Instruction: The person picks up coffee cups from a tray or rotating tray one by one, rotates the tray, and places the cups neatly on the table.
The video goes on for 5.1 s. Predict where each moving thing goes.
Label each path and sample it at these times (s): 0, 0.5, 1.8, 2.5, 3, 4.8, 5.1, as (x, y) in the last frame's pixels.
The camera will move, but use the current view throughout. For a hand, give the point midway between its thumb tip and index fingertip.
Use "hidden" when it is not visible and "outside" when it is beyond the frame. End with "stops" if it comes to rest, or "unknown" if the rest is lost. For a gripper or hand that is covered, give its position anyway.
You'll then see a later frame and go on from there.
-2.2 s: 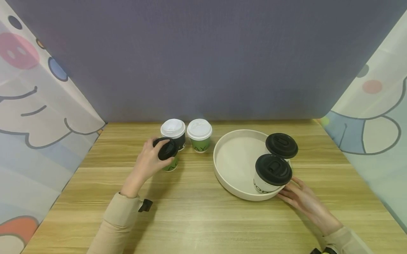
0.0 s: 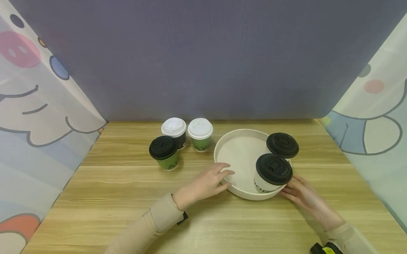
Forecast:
white coffee cup with black lid: (272, 174) (272, 174) (268, 175) (259, 175) (252, 174) (247, 172) (243, 170)
white coffee cup with black lid: (281, 148) (281, 148) (282, 152) (282, 160) (281, 165) (278, 168) (275, 170)
left hand: (233, 182) (247, 193) (243, 194) (229, 186) (224, 181) (228, 183) (223, 180)
right hand: (289, 179) (293, 173) (295, 173) (291, 182) (286, 187) (293, 174) (292, 178)

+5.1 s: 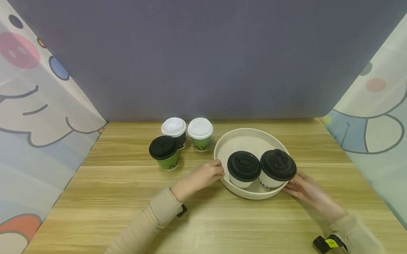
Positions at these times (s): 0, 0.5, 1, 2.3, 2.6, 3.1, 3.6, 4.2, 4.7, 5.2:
white coffee cup with black lid: (243, 170) (239, 167) (237, 166) (238, 166) (239, 166) (238, 167) (238, 167) (238, 166) (229, 151) (211, 144)
left hand: (223, 180) (219, 174) (218, 171) (235, 156) (244, 160) (250, 167) (250, 170) (250, 168) (239, 152) (220, 144)

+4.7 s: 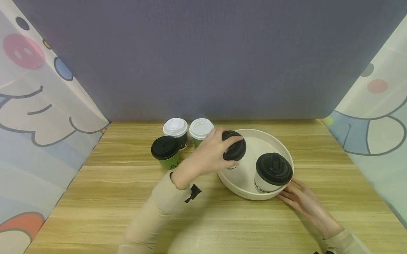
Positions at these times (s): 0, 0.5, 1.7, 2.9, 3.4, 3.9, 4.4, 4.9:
white coffee cup with black lid: (230, 150) (212, 144) (198, 155) stops
left hand: (241, 152) (221, 144) (205, 152) (206, 153) (214, 153) (235, 176) (246, 192) (246, 197)

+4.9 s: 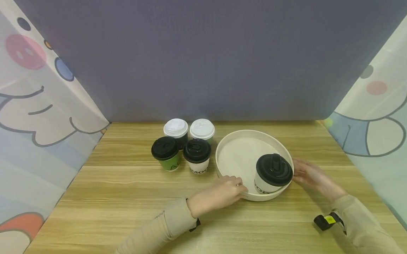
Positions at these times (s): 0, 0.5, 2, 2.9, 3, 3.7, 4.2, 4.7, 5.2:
white coffee cup with black lid: (273, 174) (273, 174) (259, 174) (258, 174) (258, 174) (255, 173) (250, 172) stops
left hand: (246, 197) (243, 195) (225, 180) (240, 194) (240, 193) (233, 186) (228, 183) (232, 174) (244, 167)
right hand: (298, 162) (297, 163) (293, 176) (294, 163) (295, 163) (294, 167) (296, 173) stops

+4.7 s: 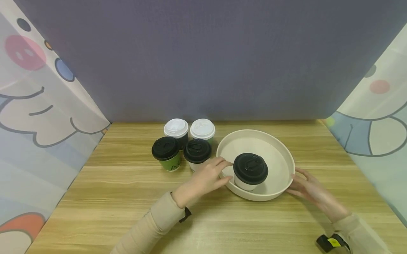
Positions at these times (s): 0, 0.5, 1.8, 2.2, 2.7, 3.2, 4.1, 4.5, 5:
white coffee cup with black lid: (250, 171) (250, 171) (250, 172) (251, 173) (248, 169) (240, 168) (208, 171) (192, 172) (181, 176)
left hand: (232, 174) (245, 168) (268, 179) (267, 179) (263, 176) (254, 174) (221, 178) (204, 179) (191, 180)

